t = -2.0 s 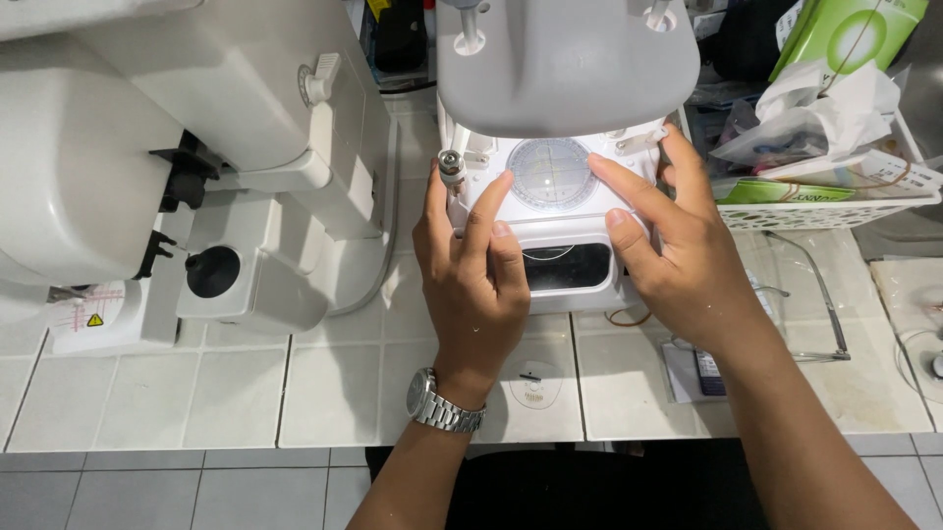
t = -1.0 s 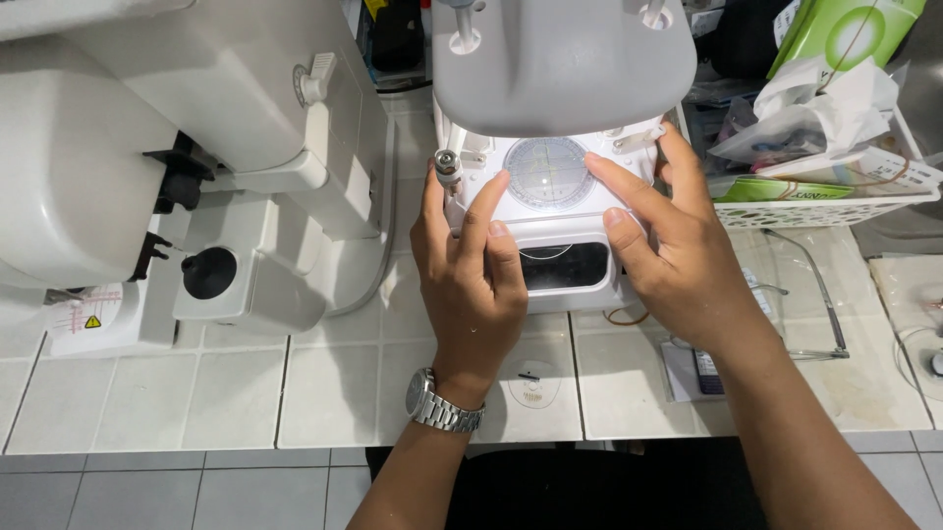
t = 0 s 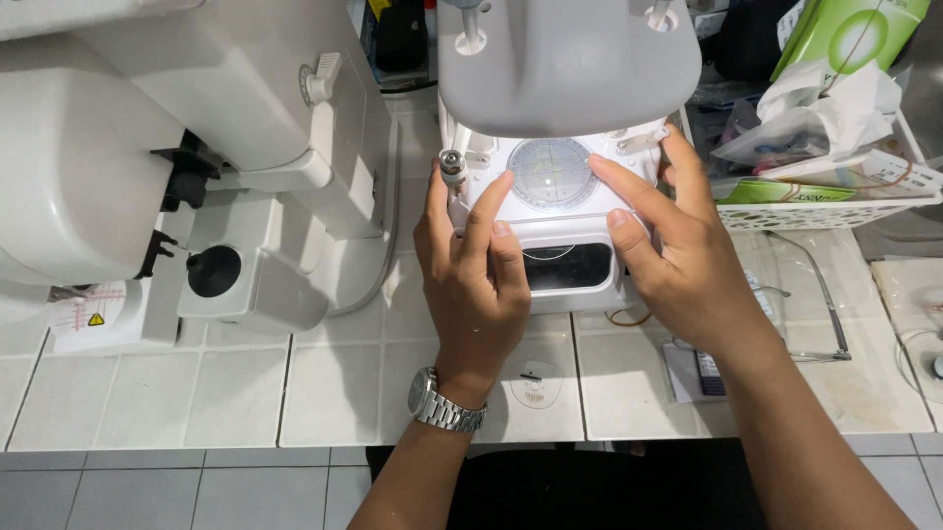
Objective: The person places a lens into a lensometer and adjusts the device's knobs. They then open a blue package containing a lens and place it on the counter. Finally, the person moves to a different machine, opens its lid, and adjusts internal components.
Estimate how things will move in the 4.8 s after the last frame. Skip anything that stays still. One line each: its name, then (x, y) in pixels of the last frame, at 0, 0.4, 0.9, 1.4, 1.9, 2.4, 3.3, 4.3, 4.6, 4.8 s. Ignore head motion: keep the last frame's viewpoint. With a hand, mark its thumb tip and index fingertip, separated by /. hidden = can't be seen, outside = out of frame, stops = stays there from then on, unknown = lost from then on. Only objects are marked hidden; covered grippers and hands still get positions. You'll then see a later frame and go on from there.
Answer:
thin metal-frame eyeglasses: (804, 317) (804, 317) (804, 317) (804, 317) (804, 317) (804, 317) (804, 317) (804, 317) (808, 353) (877, 336)
left hand: (493, 229)/(508, 181) (493, 230)/(508, 180) (492, 230)/(505, 179) (488, 267)/(482, 206) (453, 363)/(449, 322) (488, 378)/(478, 344) (531, 408)/(511, 360) (581, 400)/(585, 370) (755, 377)/(744, 287) (781, 358)/(829, 273)
right hand: (620, 217)/(596, 167) (619, 216)/(596, 166) (620, 215)/(599, 165) (668, 235)/(656, 183) (594, 393)/(564, 387) (547, 407)/(517, 379) (556, 397)/(540, 361) (808, 376)/(845, 318) (812, 363)/(813, 346) (828, 373)/(827, 355)

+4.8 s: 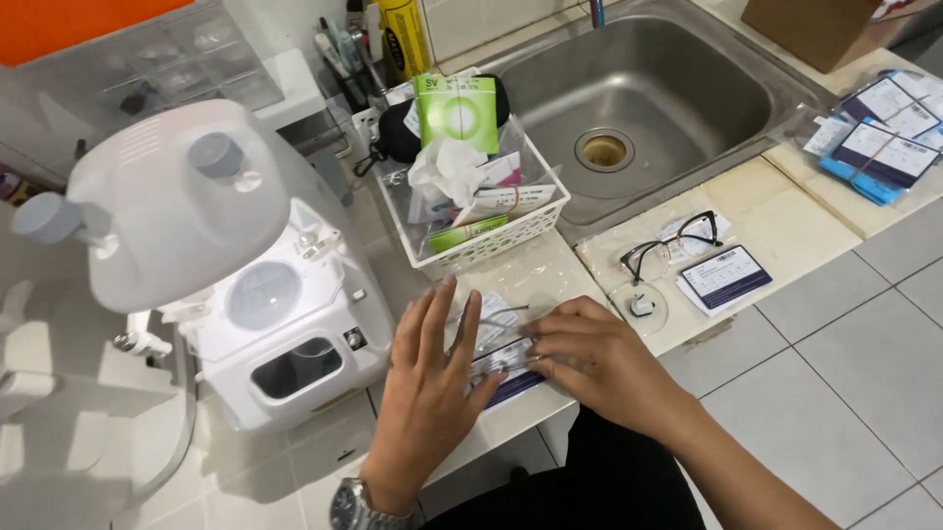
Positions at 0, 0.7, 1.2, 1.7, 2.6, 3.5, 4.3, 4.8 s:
thin metal-frame eyeglasses: (504, 342) (512, 301) (538, 291) (650, 266) stops
purple and white card: (884, 155) (884, 155) (884, 155) (884, 155) (833, 218) (838, 248) (818, 205) (811, 178)
blue lens envelope: (862, 181) (862, 181) (862, 181) (862, 181) (860, 188) (878, 257) (862, 198) (885, 170)
brown eyeglasses in plastic bag: (822, 135) (822, 135) (822, 135) (822, 135) (815, 167) (896, 187) (885, 170) outside
tan rubber band: (880, 152) (880, 152) (880, 152) (880, 152) (814, 215) (786, 224) (709, 211) (696, 206)
left hand: (502, 370)/(480, 302) (502, 329)/(487, 279) (514, 331)/(485, 291) (588, 287)/(560, 231) (869, 218)/(873, 223) (893, 218)/(889, 198) (755, 197)/(754, 193) (745, 194)/(746, 191)
right hand: (531, 368)/(523, 356) (743, 311)/(732, 249) (724, 246)/(718, 203) (852, 168)/(853, 134) (896, 219)/(888, 185) (915, 223)/(846, 206) (865, 182)/(822, 174) (859, 157)/(828, 136)

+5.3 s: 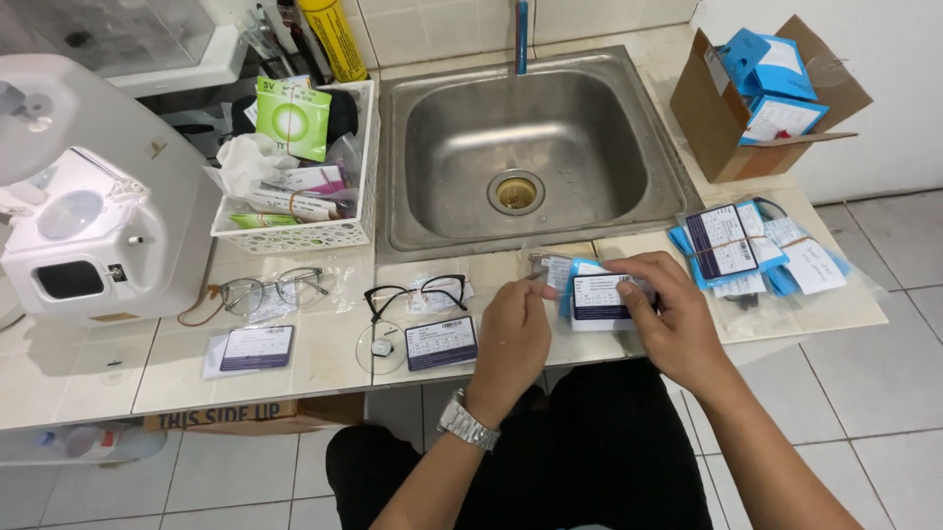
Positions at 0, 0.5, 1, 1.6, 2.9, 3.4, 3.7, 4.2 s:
purple and white card: (607, 296) (607, 311) (552, 315) hidden (548, 326) stops
blue lens envelope: (588, 280) (588, 280) (634, 281) (627, 294) (531, 378) (627, 396) (649, 373) (644, 371)
blue lens envelope: hidden hidden hidden (690, 294) (616, 314) (606, 319) stops
brown eyeglasses in plastic bag: (553, 272) (553, 272) (553, 272) (553, 272) (553, 272) (573, 266) (576, 249) (634, 211)
left hand: (530, 292)/(557, 289) (591, 319)/(566, 299) (538, 332)/(508, 320) (622, 318)/(589, 321) (513, 385)/(527, 366) (620, 401)/(615, 395) (649, 389)/(630, 394) (642, 383)/(639, 345)
right hand: (623, 285)/(608, 262) (608, 316)/(631, 259) (654, 300)/(698, 232) (650, 314)/(662, 248) (628, 303)/(643, 277) (598, 268)/(600, 235) (592, 236)/(597, 240) (645, 226)/(656, 241)

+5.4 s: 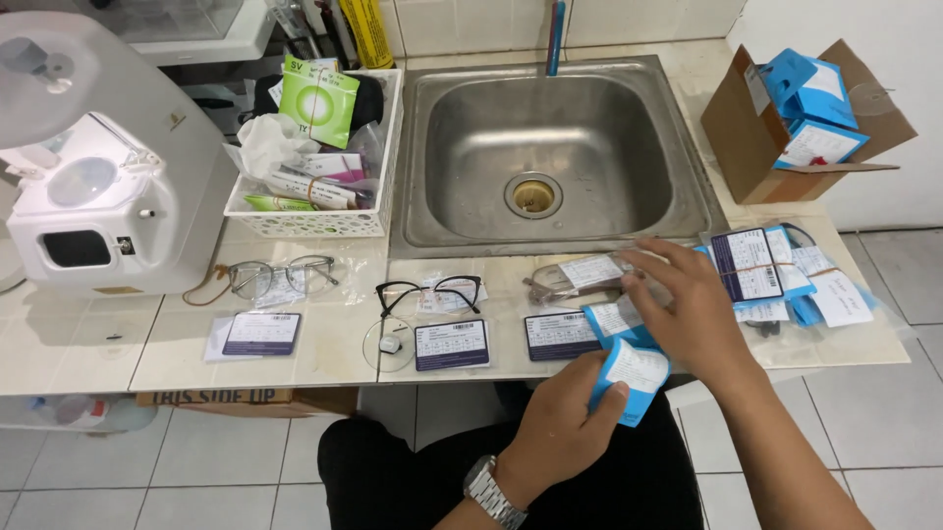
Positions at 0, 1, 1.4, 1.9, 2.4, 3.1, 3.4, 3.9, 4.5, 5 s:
blue lens envelope: (631, 380) (576, 439) (572, 444) (565, 447) (598, 457) (482, 406) (491, 403) (578, 419) (908, 153) (843, 122)
blue lens envelope: (619, 321) (619, 321) (619, 321) (619, 321) (619, 321) (619, 321) (619, 321) (619, 321) (619, 321) (663, 321)
lens in white sleeve: hidden hidden hidden hidden hidden (614, 359) (568, 336) stops
left hand: (623, 385)/(616, 392) (609, 479)/(555, 370) (587, 484)/(549, 379) (579, 480)/(534, 379) (578, 498)/(559, 387) (529, 428)/(525, 404) (539, 420)/(539, 403) (608, 455)/(553, 389) (643, 407)/(607, 346) (645, 381)/(644, 333)
right hand: (631, 284)/(621, 257) (595, 401)/(561, 408) (605, 437)/(616, 404) (619, 460)/(609, 407) (590, 464)/(594, 448) (639, 352)/(630, 355) (580, 321)/(576, 303) (576, 468)/(588, 404) (913, 179)/outside (863, 114)/(863, 74)

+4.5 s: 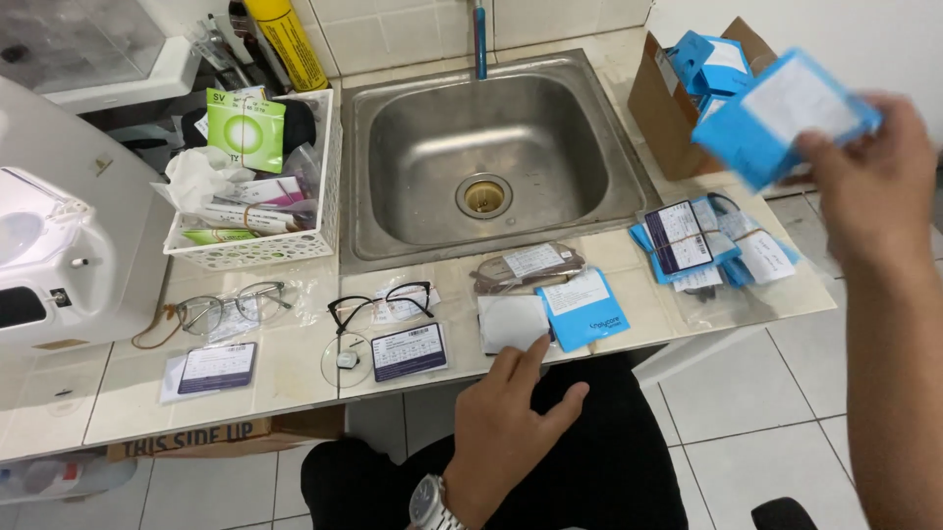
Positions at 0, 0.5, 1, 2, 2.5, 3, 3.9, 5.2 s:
blue lens envelope: (785, 118) (740, 95) (735, 116) (728, 126) stops
blue lens envelope: (582, 309) (591, 305) (599, 312) (605, 341) (580, 386) (691, 348) (550, 393) (473, 390)
white lens sleeve: hidden hidden hidden hidden hidden hidden (660, 369) (549, 390)
left hand: (585, 387)/(545, 335) (595, 363)/(586, 317) (608, 346)/(551, 320) (626, 388)/(580, 288) (591, 424)/(551, 321) (667, 382)/(632, 280) (582, 426)/(553, 403) (462, 365)/(473, 336)
right hand: (797, 140)/(821, 116) (757, 86)/(751, 49) (771, 97)/(748, 90) (602, 338)/(593, 332) (611, 391)/(581, 392) (660, 401)/(650, 392) (676, 364)/(655, 355) (575, 422)/(566, 370)

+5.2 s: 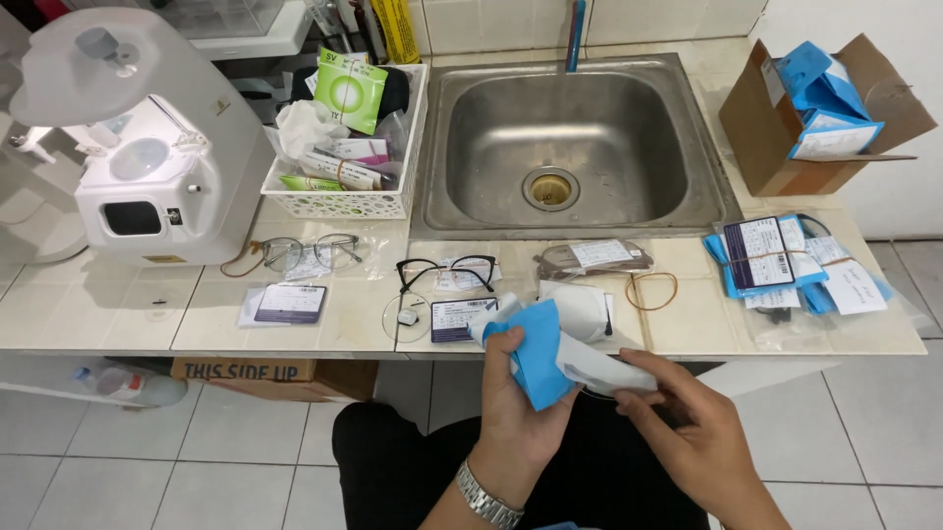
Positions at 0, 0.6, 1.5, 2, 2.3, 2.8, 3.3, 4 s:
blue lens envelope: (530, 350) (519, 339) (406, 347) (438, 350) (437, 344) (419, 341) (362, 376) (320, 414)
white lens sleeve: (601, 367) (585, 357) (509, 361) (531, 376) (530, 368) (518, 366) (441, 389) (380, 370)
round clear lens: (601, 386) (604, 386) (653, 289) (646, 296) stops
tan rubber band: (651, 290) (651, 290) (651, 290) (646, 287) (662, 274) (633, 230) (280, 194) (271, 232)
left hand: (522, 326)/(533, 305) (513, 308)/(528, 297) (396, 330)/(383, 299) (430, 332)/(424, 306) (428, 327)/(420, 300) (400, 327)/(411, 300) (359, 354)/(357, 381) (317, 397)/(313, 404)
right hand: (621, 403)/(621, 352) (635, 356)/(609, 338) (675, 301)/(675, 311) (648, 280)/(652, 281) (685, 268)/(672, 257) (655, 214)/(638, 206) (271, 177)/(259, 184) (399, 382)/(364, 357)

